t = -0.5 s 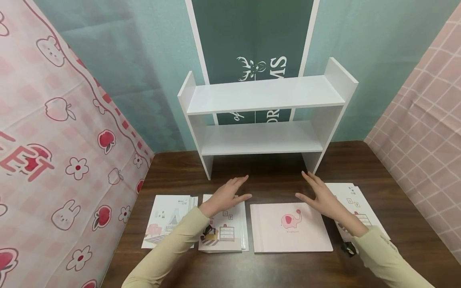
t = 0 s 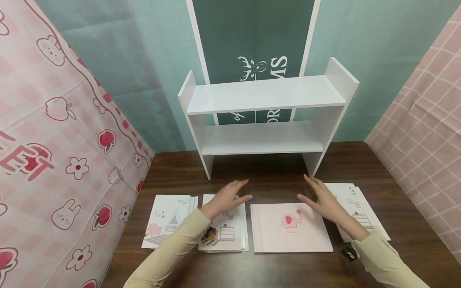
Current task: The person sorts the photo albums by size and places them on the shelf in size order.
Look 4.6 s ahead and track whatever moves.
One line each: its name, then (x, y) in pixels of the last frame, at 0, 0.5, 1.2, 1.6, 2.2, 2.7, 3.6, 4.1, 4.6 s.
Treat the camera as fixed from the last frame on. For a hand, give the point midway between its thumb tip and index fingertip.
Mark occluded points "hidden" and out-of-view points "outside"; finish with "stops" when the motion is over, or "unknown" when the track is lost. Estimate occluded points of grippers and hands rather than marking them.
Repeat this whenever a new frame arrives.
left hand: (254, 190) (256, 194) (257, 198) (258, 202) (260, 210) (261, 214) (263, 220) (264, 220) (261, 215)
right hand: (308, 187) (310, 191) (313, 194) (314, 197) (313, 204) (313, 211) (312, 217) (312, 220) (318, 217)

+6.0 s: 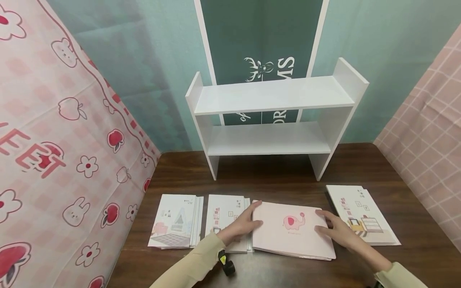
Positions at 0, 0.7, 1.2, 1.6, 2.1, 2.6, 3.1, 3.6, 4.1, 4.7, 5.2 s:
stack of pink elephant photo albums: (292, 229) (287, 227) (286, 223) (286, 221) (285, 216) (285, 214) (286, 215) (287, 215) (286, 214) (283, 210) (282, 207)
left hand: (267, 213) (264, 210) (261, 207) (259, 205) (254, 202) (256, 205) (255, 208) (253, 207) (253, 209) (250, 207) (248, 205)
right hand: (323, 222) (320, 221) (320, 216) (319, 213) (324, 211) (323, 215) (325, 216) (328, 218) (330, 219) (328, 215) (327, 210)

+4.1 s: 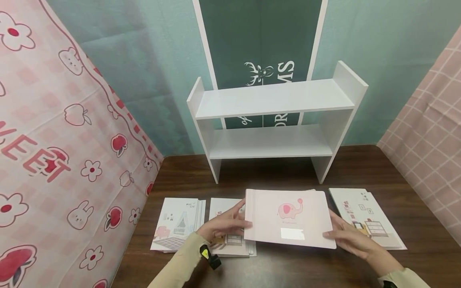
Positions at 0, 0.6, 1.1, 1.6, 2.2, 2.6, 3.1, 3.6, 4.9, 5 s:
stack of pink elephant photo albums: (288, 217) (285, 213) (283, 210) (282, 207) (279, 203) (277, 200) (275, 198) (273, 195) (268, 189) (268, 188)
left hand: (254, 212) (251, 210) (249, 208) (248, 206) (245, 203) (243, 201) (241, 199) (238, 197) (233, 191) (233, 191)
right hand: (332, 222) (330, 218) (329, 213) (327, 209) (324, 205) (322, 202) (320, 199) (317, 196) (314, 190) (313, 190)

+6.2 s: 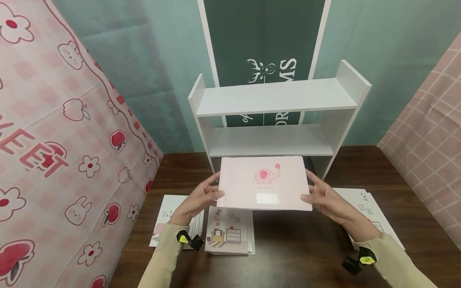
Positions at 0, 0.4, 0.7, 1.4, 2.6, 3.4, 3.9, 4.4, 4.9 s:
stack of pink elephant photo albums: (263, 182) (262, 179) (260, 177) (259, 175) (255, 167) (255, 161) (252, 157) (250, 153) (247, 149)
left hand: (227, 183) (225, 181) (223, 179) (220, 177) (217, 171) (215, 165) (212, 161) (208, 156) (205, 153)
right hand: (309, 183) (309, 180) (307, 178) (306, 175) (303, 166) (302, 160) (300, 156) (298, 151) (296, 147)

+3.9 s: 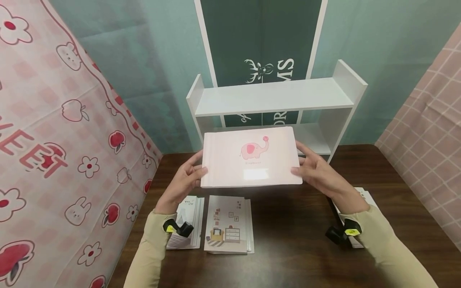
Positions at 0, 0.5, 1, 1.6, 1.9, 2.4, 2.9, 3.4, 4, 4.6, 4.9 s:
stack of pink elephant photo albums: (250, 157) (248, 152) (245, 148) (245, 144) (244, 140) (242, 136) (241, 132) (239, 127) (238, 124) stops
left hand: (210, 161) (207, 156) (204, 153) (202, 148) (201, 144) (198, 140) (196, 136) (194, 131) (191, 126) (195, 136) (199, 138)
right hand: (297, 155) (296, 150) (293, 147) (293, 140) (294, 136) (292, 133) (290, 128) (289, 122) (290, 121) (281, 130) (279, 133)

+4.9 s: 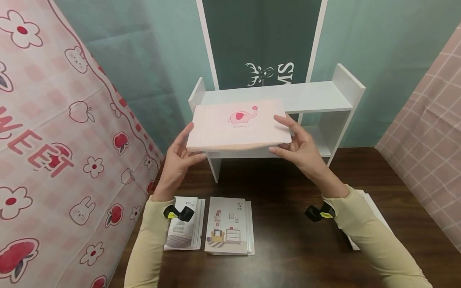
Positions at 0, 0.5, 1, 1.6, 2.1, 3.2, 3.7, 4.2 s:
stack of pink elephant photo albums: (238, 125) (239, 125) (239, 124) (239, 123) (239, 121) (239, 117) (238, 115) (238, 112)
left hand: (201, 139) (201, 139) (202, 137) (205, 140) (204, 136) (206, 131) (206, 130) (207, 127)
right hand: (279, 135) (278, 136) (278, 137) (277, 136) (278, 133) (281, 126) (280, 123) (279, 122)

